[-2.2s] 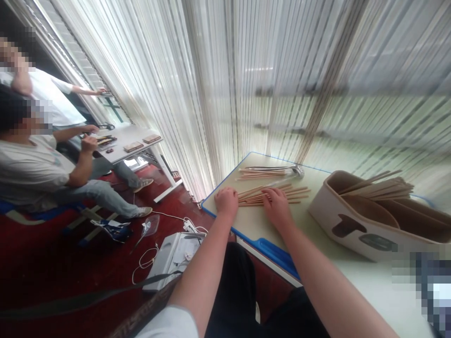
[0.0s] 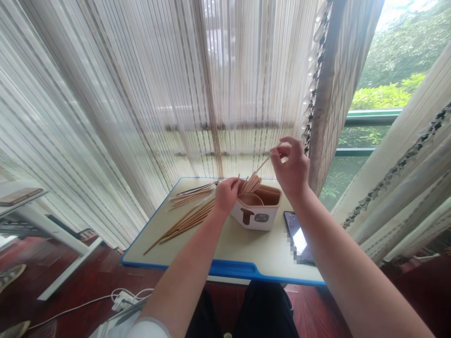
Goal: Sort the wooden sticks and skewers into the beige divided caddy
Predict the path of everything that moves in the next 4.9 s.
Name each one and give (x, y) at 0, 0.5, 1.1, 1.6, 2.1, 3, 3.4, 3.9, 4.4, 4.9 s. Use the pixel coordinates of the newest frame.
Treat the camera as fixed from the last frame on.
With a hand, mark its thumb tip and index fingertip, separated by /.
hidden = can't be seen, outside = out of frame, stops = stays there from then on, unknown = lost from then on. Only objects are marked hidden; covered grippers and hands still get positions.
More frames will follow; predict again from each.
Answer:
beige divided caddy: (256, 207) (256, 207) (256, 207) (256, 207) (256, 207) (254, 206) (257, 210) (257, 211) (248, 203) (250, 199)
bunch of short wooden sticks: (252, 185) (252, 185) (254, 183) (254, 182) (246, 183) (231, 184) (235, 188) (237, 191) (239, 187) (233, 183)
short wooden stick: (261, 165) (248, 181) hidden hidden hidden hidden hidden hidden hidden hidden
left hand: (239, 181)/(241, 180) (240, 182)/(243, 179) (249, 184)/(254, 173) (248, 189)/(247, 178) (206, 207)/(204, 198) (238, 196)/(230, 179) (242, 201)/(230, 185) (249, 212)/(232, 187) (243, 202)/(229, 185) (234, 198)/(227, 186)
right hand: (273, 151)/(276, 141) (253, 174)/(248, 175) (255, 168)/(252, 167) (260, 166)/(253, 169) unknown

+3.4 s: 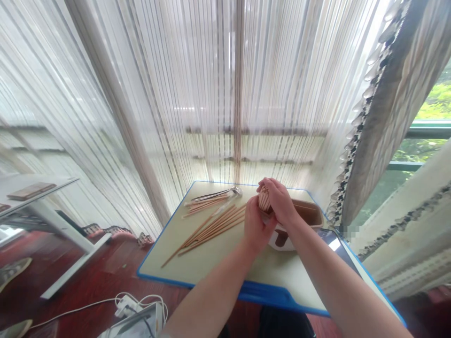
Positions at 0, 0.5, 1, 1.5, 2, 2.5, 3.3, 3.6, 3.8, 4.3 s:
beige divided caddy: (293, 227) (292, 227) (279, 217) (278, 211) stops
bunch of short wooden sticks: (264, 199) (271, 205) (270, 199) (262, 193) stops
left hand: (275, 215)/(261, 197) (284, 229)/(265, 198) (274, 216)/(259, 196) (261, 210)/(254, 196) (220, 225)/(222, 220) (195, 235)/(192, 237) (204, 237)/(200, 237) (203, 239)/(201, 237) (201, 238)/(199, 237) (212, 238)/(209, 239)
right hand: (265, 179)/(260, 185) (269, 188)/(266, 194) (276, 187)/(273, 182) (285, 204)/(284, 206) (246, 225)/(239, 219) (224, 236)/(219, 233) (229, 236)/(227, 235) stops

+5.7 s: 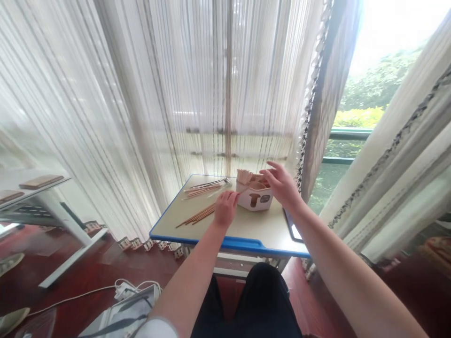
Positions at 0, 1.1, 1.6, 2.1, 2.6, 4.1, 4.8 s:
long wooden chopstick: (251, 184) (272, 164) (275, 162) (281, 156) (281, 153) (261, 164) (281, 170)
left hand: (238, 197)/(238, 194) (262, 178)/(265, 173) (268, 174)/(270, 171) (262, 172)/(264, 167) (253, 162)/(256, 158) (250, 178)/(237, 168) (206, 209)/(205, 210)
right hand: (265, 170)/(265, 163) (285, 142)/(282, 141) (285, 144)/(282, 142) (287, 147)/(284, 146) (285, 144)/(281, 143) (258, 166)/(258, 166) (218, 211)/(214, 206)

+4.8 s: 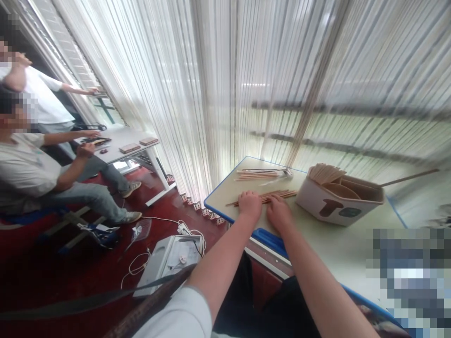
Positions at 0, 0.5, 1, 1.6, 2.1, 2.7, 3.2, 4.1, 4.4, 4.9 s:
long wooden chopstick: hidden hidden (261, 197) (272, 192) (297, 215) outside outside (419, 166) (411, 175) (411, 175)
left hand: (258, 198)/(256, 197) (256, 196)/(258, 197) (251, 190)/(253, 186) (262, 193)/(265, 191) (300, 206)/(303, 201) (413, 169)/(417, 162) (413, 174)/(424, 169) (376, 186)/(393, 181) (376, 191)/(390, 191) (405, 194)/(411, 187)
right hand: (271, 204)/(267, 197) (273, 205)/(269, 200) (273, 195)/(270, 194) (280, 196)/(279, 188) (316, 204)/(307, 203) outside outside (416, 165)/(411, 170) (444, 163)/(432, 160) outside

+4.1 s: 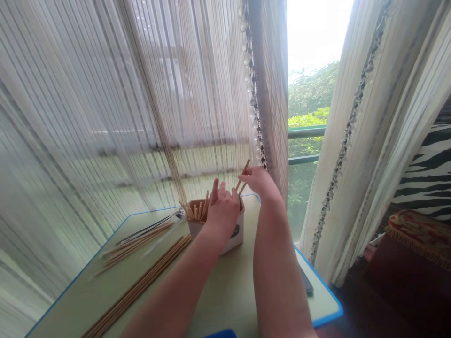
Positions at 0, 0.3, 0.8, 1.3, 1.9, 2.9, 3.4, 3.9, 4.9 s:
long wooden chopstick: hidden hidden hidden (140, 284) (136, 263) (251, 159) (250, 168) (240, 174) (233, 190)
left hand: (228, 203)/(237, 192) (232, 206)/(240, 200) (231, 210)/(233, 200) (137, 281)/(134, 287) (124, 275)/(127, 274) (230, 191)/(233, 187) (236, 191)/(238, 184) (232, 188)/(236, 182) (128, 293)/(127, 296)
right hand: (240, 176)/(241, 180) (248, 171)/(245, 170) (241, 163)/(239, 160) (139, 267)/(138, 258) (159, 255)/(154, 248) (256, 146)/(255, 142) (252, 150)/(253, 149) (238, 172)/(240, 172) (143, 277)/(139, 262)

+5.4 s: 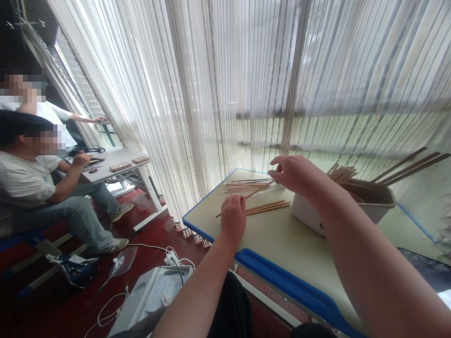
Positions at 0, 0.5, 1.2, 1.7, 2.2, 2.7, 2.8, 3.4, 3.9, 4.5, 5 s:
long wooden chopstick: (250, 195) (287, 165) outside (430, 143) (395, 160) (392, 166) stops
long wooden chopstick: hidden hidden hidden hidden hidden hidden hidden hidden hidden (261, 207) (261, 190)
left hand: (244, 199)/(244, 200) (277, 179)/(279, 178) (404, 175)/(406, 172) (379, 174)/(372, 180) (379, 177)/(371, 179) (385, 179)/(366, 185) (383, 179)/(366, 185) (377, 180)/(368, 186) (338, 166)/(330, 160) (257, 206)/(254, 208) (253, 194)/(253, 194)
right hand: (270, 173)/(270, 167) (304, 142)/(300, 144) outside outside (416, 141)/(419, 126) (421, 140)/(407, 139) (426, 142)/(414, 140) (423, 149)/(409, 150) (423, 120)/(410, 115) (269, 201)/(262, 194) (274, 197)/(279, 200)

